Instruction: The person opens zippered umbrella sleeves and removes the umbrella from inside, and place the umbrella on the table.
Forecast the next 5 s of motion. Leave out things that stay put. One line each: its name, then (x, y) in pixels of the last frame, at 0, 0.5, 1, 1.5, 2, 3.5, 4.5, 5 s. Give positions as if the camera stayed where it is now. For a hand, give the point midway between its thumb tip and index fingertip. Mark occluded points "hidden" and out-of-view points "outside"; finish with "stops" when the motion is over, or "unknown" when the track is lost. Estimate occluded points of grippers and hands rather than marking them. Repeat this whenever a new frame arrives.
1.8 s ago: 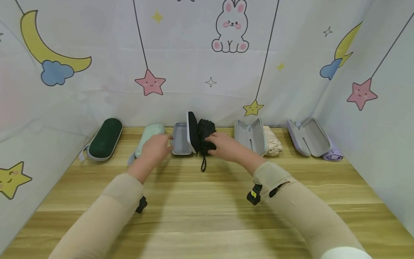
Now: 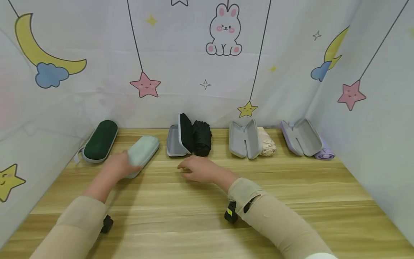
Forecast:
mint green zippered umbrella case: (140, 155) (140, 163) (140, 175) (159, 183) (187, 183) (226, 183) (225, 183) (229, 181)
left hand: (131, 160) (129, 168) (131, 179) (150, 184) (174, 182) (209, 172) (196, 171) (194, 176)
right hand: (177, 171) (167, 169) (151, 170) (168, 177) (193, 180) (233, 178) stops

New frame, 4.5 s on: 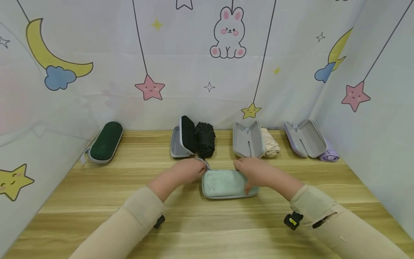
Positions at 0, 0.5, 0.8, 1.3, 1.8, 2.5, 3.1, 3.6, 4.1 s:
mint green zippered umbrella case: (229, 183) (234, 182) (237, 183) (227, 184) (222, 184) (219, 181) stops
left hand: (201, 172) (199, 177) (203, 181) (202, 186) (198, 194) (203, 208) (208, 167) (218, 167) (217, 168)
right hand: (237, 182) (236, 182) (236, 183) (223, 187) (219, 188) (214, 188) (207, 207) (212, 213) (220, 213)

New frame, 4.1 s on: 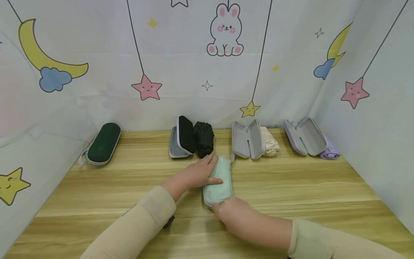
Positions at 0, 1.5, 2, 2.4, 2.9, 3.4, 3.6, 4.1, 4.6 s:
mint green zippered umbrella case: (218, 182) (217, 187) (218, 186) (217, 185) (219, 184) (232, 183) (236, 184) (236, 185) (227, 185)
light blue folded umbrella: hidden hidden hidden hidden (210, 183) (220, 187) (223, 187) (224, 187) (225, 173)
left hand: (216, 168) (216, 171) (214, 170) (195, 174) (199, 180) (204, 190) (210, 193) (211, 193) (205, 184)
right hand: (219, 214) (230, 173) (219, 180) (200, 202) (205, 196) (218, 187) (217, 182) (215, 180) (217, 164)

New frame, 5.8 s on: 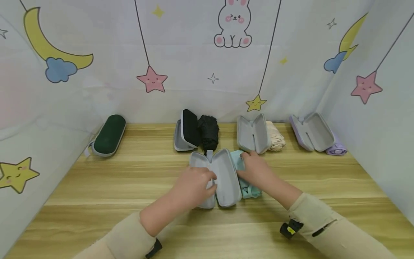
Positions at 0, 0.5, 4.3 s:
light blue folded umbrella: (246, 175) (243, 175) (158, 136)
left hand: (210, 181) (216, 194) unknown
right hand: (235, 163) (241, 180) (152, 146)

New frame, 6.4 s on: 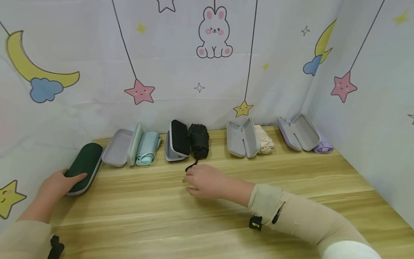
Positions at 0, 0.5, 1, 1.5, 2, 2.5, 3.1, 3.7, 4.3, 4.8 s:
dark green zippered umbrella case: (83, 169) (77, 180) (71, 191) (81, 195) (115, 188) (143, 182) (180, 174) (213, 176) (230, 178) (227, 178)
right hand: (183, 185) (177, 187) (164, 186) (152, 187) (150, 182) (158, 174) (187, 169) (217, 173) (233, 174) (233, 173)

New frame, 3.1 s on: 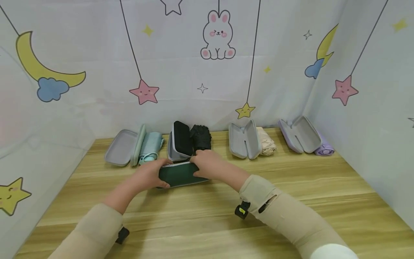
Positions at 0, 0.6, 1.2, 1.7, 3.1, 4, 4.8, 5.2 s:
dark green zippered umbrella case: (183, 174) (216, 176) (232, 178) (229, 178) (227, 180) stops
left hand: (169, 173) (200, 174) (215, 175) (196, 174) unknown
right hand: (189, 169) (219, 173) (235, 174) (235, 174) (234, 175) (227, 182) (237, 194) (235, 194)

